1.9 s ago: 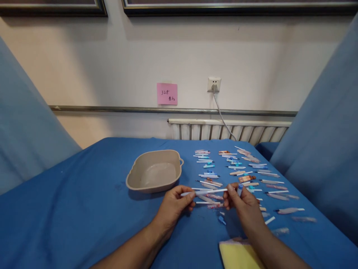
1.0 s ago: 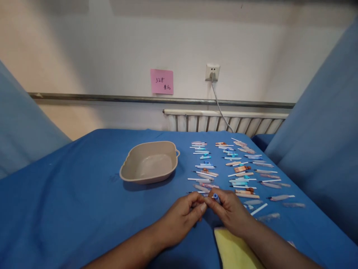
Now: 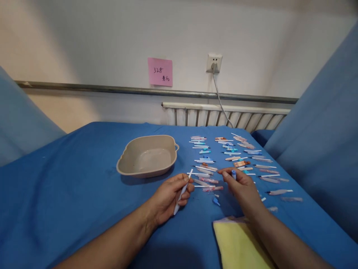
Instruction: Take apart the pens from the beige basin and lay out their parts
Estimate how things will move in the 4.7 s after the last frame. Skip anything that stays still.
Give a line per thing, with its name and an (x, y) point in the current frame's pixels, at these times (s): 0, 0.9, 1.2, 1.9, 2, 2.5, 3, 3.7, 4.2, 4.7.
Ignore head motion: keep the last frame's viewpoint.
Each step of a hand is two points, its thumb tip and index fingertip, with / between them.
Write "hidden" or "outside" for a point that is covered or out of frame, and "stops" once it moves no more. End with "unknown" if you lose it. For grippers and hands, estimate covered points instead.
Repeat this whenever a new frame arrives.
pale blue pen body with white refill: (182, 194) (184, 189) (183, 184) (191, 180) (193, 181) (201, 190) (207, 194) stops
blue pen barrel: (234, 176) (209, 194) (237, 174) (218, 194) (217, 196) (228, 183) (226, 183) (228, 188) (228, 190) (233, 185)
left hand: (191, 179)/(191, 181) (193, 180)/(193, 182) (190, 177)/(190, 181) (195, 179)/(193, 184) (196, 181)/(194, 186) (204, 191)/(201, 195) (208, 195)/(207, 202) (207, 195)/(206, 202) (208, 196)/(205, 201) (208, 198)/(206, 201)
right hand: (222, 172)/(220, 173) (205, 192)/(200, 191) (224, 170)/(223, 173) (220, 196)/(215, 193) (223, 198)/(216, 194) (213, 185)/(214, 189) (211, 184)/(214, 190) (210, 186)/(212, 191) (210, 187)/(211, 192) (216, 180)/(216, 185)

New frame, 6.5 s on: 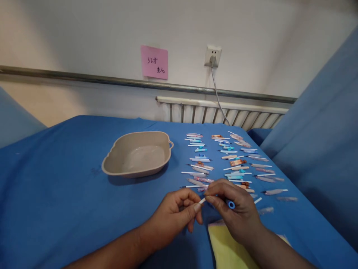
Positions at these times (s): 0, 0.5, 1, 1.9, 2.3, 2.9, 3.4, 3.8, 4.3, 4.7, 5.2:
pale blue pen body with white refill: (201, 202) (200, 197) (194, 189) (190, 187) (193, 191) (196, 194) (196, 195) (197, 195) (198, 197) stops
blue pen barrel: (230, 205) (231, 201) (228, 193) (207, 194) (226, 191) (224, 199) (220, 202) (218, 202) (221, 196) (223, 192) (220, 193)
left hand: (204, 206)/(202, 209) (201, 201)/(199, 206) (194, 193)/(196, 195) (191, 190)/(192, 192) (196, 196)/(195, 198) (197, 199)/(197, 201) (198, 200)/(198, 203) (197, 201)/(198, 204) (200, 203)/(199, 205) (201, 202)/(201, 205) (202, 203)/(202, 207)
right hand: (209, 196)/(207, 200) (208, 196)/(203, 195) (207, 189)/(202, 178) (202, 196)/(198, 196) (206, 189)/(205, 188) (212, 192)/(206, 194) (216, 201)/(206, 198) (216, 199)/(207, 199) (210, 193)/(208, 197) (208, 188)/(208, 195) (206, 190)/(210, 198)

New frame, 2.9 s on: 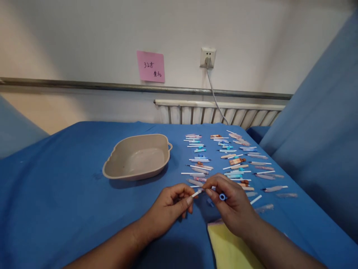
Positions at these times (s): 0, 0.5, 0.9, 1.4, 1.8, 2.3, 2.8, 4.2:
blue pen barrel: (223, 197) (219, 201) (217, 201) (220, 195) (222, 191) (219, 192) (220, 191) (221, 189)
left hand: (196, 199)/(197, 201) (197, 199)/(197, 202) (196, 201)/(198, 204) (199, 203)/(199, 205) (200, 201)/(200, 204) (201, 202)/(201, 206) (201, 204)/(202, 200) (201, 195)/(193, 202)
right hand: (210, 191)/(204, 194) (215, 200)/(205, 197) (215, 198)/(206, 198) (209, 193)/(207, 196) (206, 188)/(207, 195) (204, 189)/(209, 198) (205, 189)/(211, 200) (221, 171)/(209, 184)

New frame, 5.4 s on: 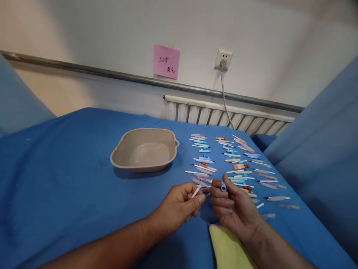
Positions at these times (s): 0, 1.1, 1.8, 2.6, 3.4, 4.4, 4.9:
pale blue pen body with white refill: (195, 193) (193, 194) (203, 195) (203, 196) (202, 198) (201, 197) (198, 192)
blue pen barrel: (223, 186) (225, 197) (227, 191) (228, 198) (225, 198) (227, 194) (222, 187)
left hand: (208, 196)/(200, 203) (208, 197)/(200, 202) (207, 197)/(209, 209) (210, 200)/(204, 213) (208, 203)/(209, 209) (207, 201)/(208, 196) (205, 194)/(202, 188)
right hand: (223, 176)/(221, 186) (207, 196)/(208, 199) (211, 189)/(210, 194) (209, 194)/(210, 195) (211, 195)/(211, 199) (209, 192)/(212, 197) (232, 173)/(217, 186)

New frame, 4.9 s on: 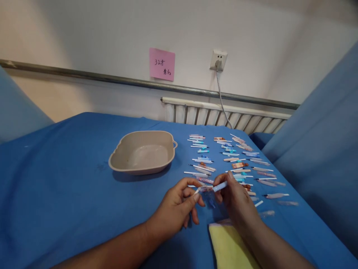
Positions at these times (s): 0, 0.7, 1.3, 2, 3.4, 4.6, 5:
pale blue pen body with white refill: (196, 193) (201, 197) (201, 199) (202, 201) (195, 202) (196, 198) (196, 198)
blue pen barrel: (220, 187) (225, 191) (225, 194) (223, 194) (231, 199) (228, 200) (227, 203)
left hand: (203, 194)/(201, 188) (205, 200)/(205, 193) (206, 203)/(203, 202) (207, 204)/(204, 204) (196, 206)/(199, 205) (197, 202)/(199, 201) (198, 203)/(200, 201)
right hand: (230, 173)/(215, 186) (208, 189)/(211, 194) (209, 191)/(212, 198) (207, 191)/(210, 199) (211, 195)/(214, 200) (212, 196)/(207, 195) (212, 197)/(208, 202)

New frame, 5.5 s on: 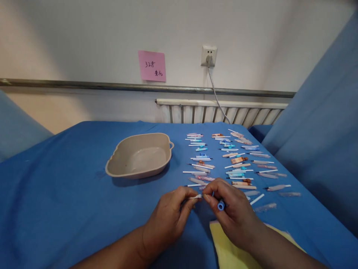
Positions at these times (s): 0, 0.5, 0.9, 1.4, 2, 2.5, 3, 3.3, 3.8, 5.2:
blue pen barrel: (221, 205) (221, 209) (221, 212) (220, 211) (225, 202) (222, 200) (224, 195) (223, 193) (221, 189) (208, 189)
left hand: (195, 202)/(198, 199) (196, 204)/(199, 200) (196, 204)/(200, 202) (197, 206)/(200, 205) (198, 204)/(200, 203) (200, 203)/(201, 207) (201, 204)/(204, 198) (201, 203)/(205, 201) (202, 201)/(204, 197) (202, 200)/(198, 196)
right hand: (209, 197)/(206, 202) (209, 200)/(207, 203) (210, 202)/(207, 205) (211, 203)/(205, 206) (207, 196)/(203, 200) (208, 196)/(207, 203) (206, 192)/(207, 201) (205, 191)/(206, 200) (203, 189)/(204, 192) (208, 181)/(206, 192)

